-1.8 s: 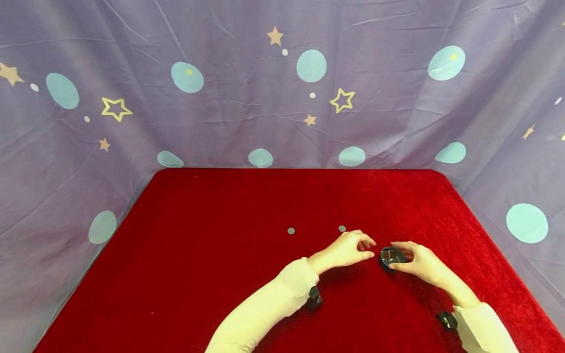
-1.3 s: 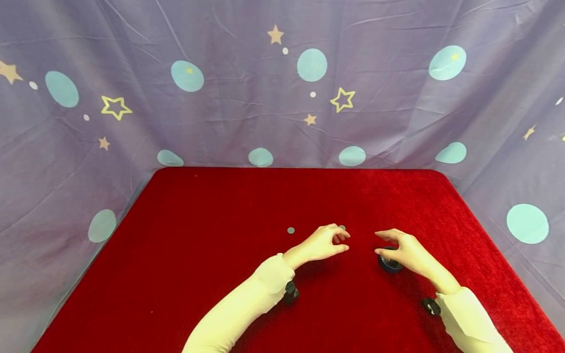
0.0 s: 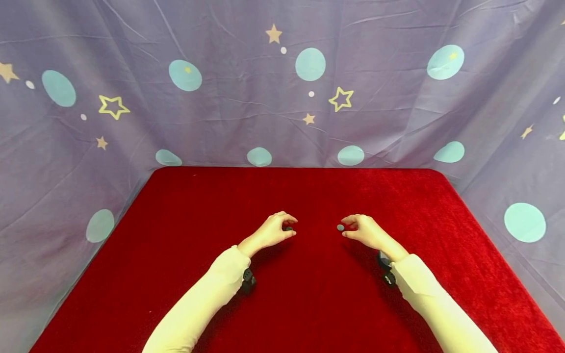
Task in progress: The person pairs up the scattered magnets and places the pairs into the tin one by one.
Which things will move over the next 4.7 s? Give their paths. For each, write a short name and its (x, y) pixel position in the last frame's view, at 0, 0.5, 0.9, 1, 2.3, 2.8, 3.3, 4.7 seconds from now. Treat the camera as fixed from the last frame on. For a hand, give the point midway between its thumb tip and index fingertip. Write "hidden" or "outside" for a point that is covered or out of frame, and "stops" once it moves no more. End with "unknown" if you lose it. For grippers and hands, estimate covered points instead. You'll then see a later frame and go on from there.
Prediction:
small round gray magnet: (290, 229) (290, 229) (289, 229) (289, 229) (292, 231) (299, 231) (304, 232) (308, 235)
small round gray magnet: (341, 227) (341, 227) (341, 228) (340, 228) (338, 229) (330, 231) (322, 232) (314, 235)
left hand: (290, 227) (284, 229) (285, 230) (285, 231) (288, 231) (296, 233) (299, 235) (303, 236)
right hand: (337, 228) (335, 225) (331, 227) (331, 227) (331, 231) (324, 232) (316, 234) (306, 236)

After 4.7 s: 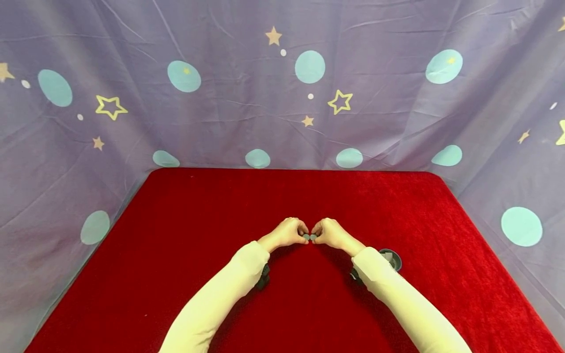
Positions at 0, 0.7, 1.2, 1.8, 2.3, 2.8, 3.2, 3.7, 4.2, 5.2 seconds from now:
small round gray magnet: (306, 237) (314, 237) (314, 237) (314, 236) (314, 238) (315, 238) (315, 239) (320, 239) (332, 243) (367, 255)
small round gray magnet: (313, 237) (314, 237) (314, 237) (314, 236) (314, 238) (315, 238) (315, 239) (320, 239) (332, 243) (367, 255)
left hand: (302, 238) (307, 234) (308, 238) (310, 238) (310, 239) (309, 238) (309, 239) (315, 240) (326, 244) (361, 257)
right hand: (304, 238) (320, 237) (344, 240) (377, 243) (388, 249) (391, 252) (390, 255) (388, 259) stops

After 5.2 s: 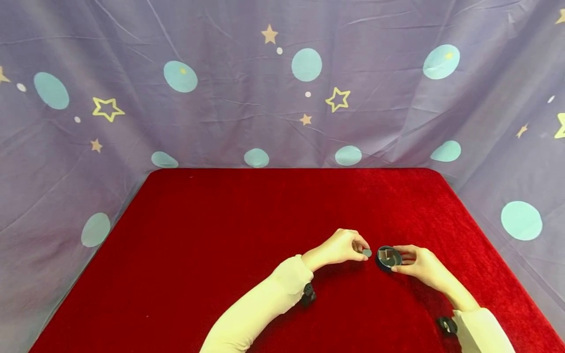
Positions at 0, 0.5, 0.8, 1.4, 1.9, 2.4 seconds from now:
small round gray magnet: (366, 253) (376, 253) (382, 255) (388, 256) (392, 256) hidden
small round gray magnet: (366, 253) (376, 253) (382, 255) (388, 256) (392, 256) hidden
left hand: (361, 255) (370, 256) (375, 258) (382, 258) (387, 257) (385, 253)

